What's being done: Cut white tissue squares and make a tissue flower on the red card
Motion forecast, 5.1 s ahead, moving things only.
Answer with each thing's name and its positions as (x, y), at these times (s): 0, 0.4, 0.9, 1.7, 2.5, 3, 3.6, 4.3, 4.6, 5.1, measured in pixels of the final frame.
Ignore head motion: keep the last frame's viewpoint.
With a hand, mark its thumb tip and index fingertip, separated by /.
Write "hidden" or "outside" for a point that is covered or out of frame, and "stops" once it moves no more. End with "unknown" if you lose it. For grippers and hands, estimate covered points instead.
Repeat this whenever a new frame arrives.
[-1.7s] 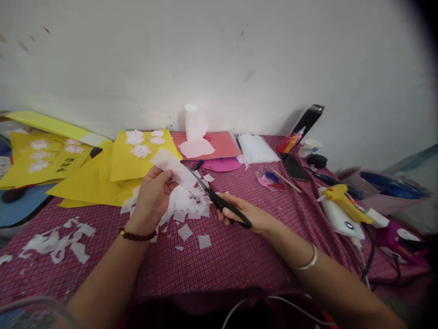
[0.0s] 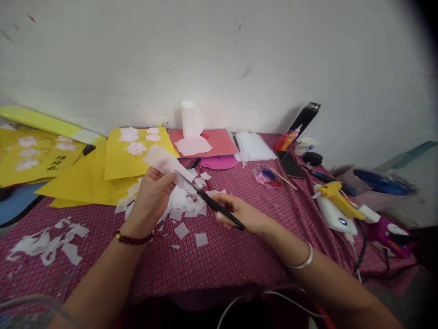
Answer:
black-handled scissors: (211, 201) (212, 200) (213, 199) (213, 199) (215, 194) (212, 200) (211, 201) (212, 213) (210, 210) (213, 199)
folded white tissue strip: (166, 164) (171, 167) (178, 170) (183, 175) (179, 176) (176, 184) (171, 177) (180, 187) (182, 187) (177, 184)
left hand: (180, 172)/(170, 165) (190, 178)/(181, 169) (196, 183)/(188, 172) (192, 179)/(188, 180) (184, 176)/(179, 175) (184, 180)/(179, 185) (173, 181)/(166, 184) (183, 180)/(178, 184) (185, 178)/(182, 183) (179, 186)/(173, 190)
right hand: (211, 219)/(204, 204) (213, 217)/(204, 202) (212, 213)/(206, 203) (216, 213)/(207, 204) (220, 207)/(210, 203) (216, 217)/(208, 208) (215, 215)/(209, 208) (210, 229)/(201, 216) (209, 225)/(203, 216) (213, 210)/(210, 207)

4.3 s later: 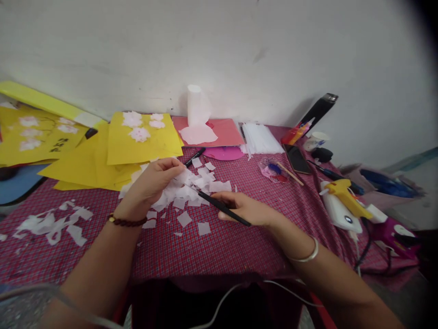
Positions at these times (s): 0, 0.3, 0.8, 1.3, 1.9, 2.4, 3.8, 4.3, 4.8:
black-handled scissors: (216, 203) (215, 201) (218, 190) (217, 195) (216, 195) (267, 150) (228, 184) (230, 181) (252, 160)
folded white tissue strip: (185, 175) (186, 175) (181, 172) (180, 164) (178, 165) (182, 173) (175, 163) (77, 193) hidden
left hand: (188, 168)/(182, 172) (190, 166)/(186, 171) (184, 174)/(177, 178) (181, 170)/(174, 174) (182, 170)/(177, 173) (191, 175)/(194, 169) (176, 159)/(171, 160) (99, 187)/(92, 185) unknown
right hand: (214, 219)/(205, 205) (214, 215)/(207, 206) (218, 200)/(214, 198) (218, 212)/(209, 201) (221, 211)/(211, 202) (286, 154)/(247, 160) (242, 195)/(222, 197) (239, 190)/(229, 194) (262, 164)/(247, 170)

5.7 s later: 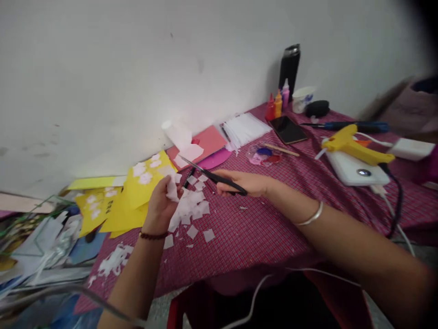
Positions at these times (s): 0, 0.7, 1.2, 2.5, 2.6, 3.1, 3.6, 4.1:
black-handled scissors: (213, 176) (207, 197) (204, 197) (203, 199) stops
small white tissue piece: hidden (180, 187) (180, 188) (170, 194) (166, 195) (175, 198) (171, 197) (171, 199)
right hand: (214, 189)/(205, 181) (207, 209)/(200, 200) (204, 207)/(201, 202) (204, 207)/(211, 209) (204, 207)/(210, 209) (211, 194)/(200, 213) stops

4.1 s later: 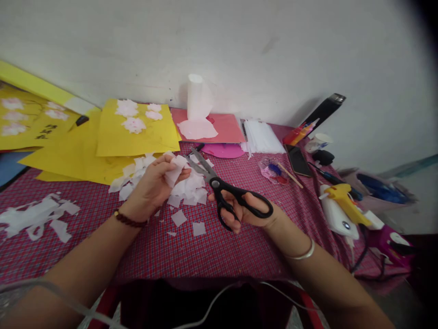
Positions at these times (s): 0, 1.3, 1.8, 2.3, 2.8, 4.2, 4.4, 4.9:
black-handled scissors: (222, 187) (219, 196) (218, 192) (223, 188) (218, 195) (236, 171) (234, 171) (232, 170)
small white tissue piece: (175, 169) (182, 172) (180, 175) (176, 159) (180, 171) hidden hidden hidden
left hand: (180, 167)/(173, 164) (186, 171)/(179, 172) (185, 170)/(181, 172) (181, 164)/(171, 167) (188, 171)/(180, 176) (143, 149)/(145, 147) (111, 139)/(125, 143) (89, 140)/(107, 143)
right hand: (247, 193)/(212, 201) (220, 212)/(209, 197) (220, 206)/(211, 198) (228, 204)/(215, 194) (229, 210)/(213, 203) (234, 184)/(232, 173) (237, 183)/(234, 172) (238, 183)/(234, 173)

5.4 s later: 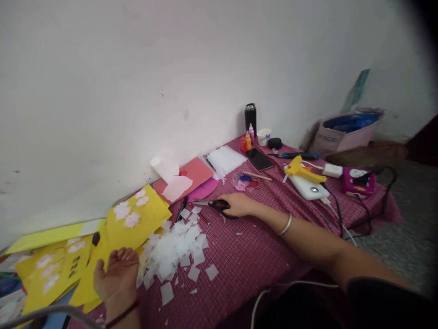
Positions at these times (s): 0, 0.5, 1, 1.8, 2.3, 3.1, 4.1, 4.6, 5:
black-handled scissors: (216, 204) (219, 193) (217, 193) (220, 193) (220, 193) (220, 193) (220, 193) (220, 193) (216, 195)
white tissue sheet: (177, 188) (177, 188) (177, 184) (198, 243) (200, 220) (203, 229) (197, 225) (180, 233) (156, 224)
left hand: (102, 259)/(112, 255) (138, 234)/(139, 235) (172, 189)/(170, 191) (168, 238)/(176, 237) (194, 225)/(193, 222) (189, 230)/(187, 223) (181, 235)/(200, 219) (184, 234)/(177, 232) (160, 230)/(151, 228)
right hand: (223, 211)/(218, 204) (226, 201)/(222, 191) (223, 200)/(220, 195) (204, 220)/(209, 219) (209, 211)/(210, 213) (211, 224)/(210, 225) (213, 219)/(212, 223) (219, 214)/(207, 206) (223, 203)/(220, 193)

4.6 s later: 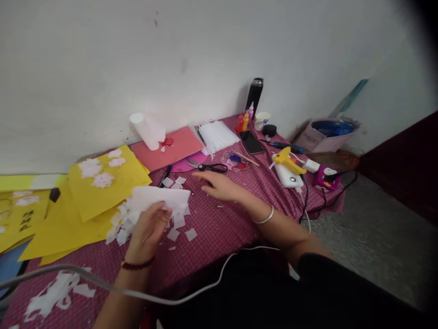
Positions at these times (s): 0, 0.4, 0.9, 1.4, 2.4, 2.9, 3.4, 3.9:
black-handled scissors: (207, 167) (204, 169) (181, 199) (181, 203) (179, 202) (182, 195) (181, 197) (183, 192)
white tissue sheet: (161, 199) (131, 189) (126, 192) (124, 193) (141, 188) (151, 190) (154, 191) (161, 193)
left hand: (166, 201)/(159, 198) (139, 194)/(130, 191) (126, 195)/(117, 196) (122, 194)/(114, 197) (136, 192)/(134, 197) (154, 193)/(150, 198) (162, 196)/(161, 201) (171, 198)/(171, 202)
right hand: (205, 187)/(193, 178) (209, 177)/(208, 168) (195, 209)/(181, 200) (194, 206)/(185, 207) (197, 200)/(179, 209) (194, 197)/(183, 204) (198, 195)/(181, 205) (193, 196)/(186, 201)

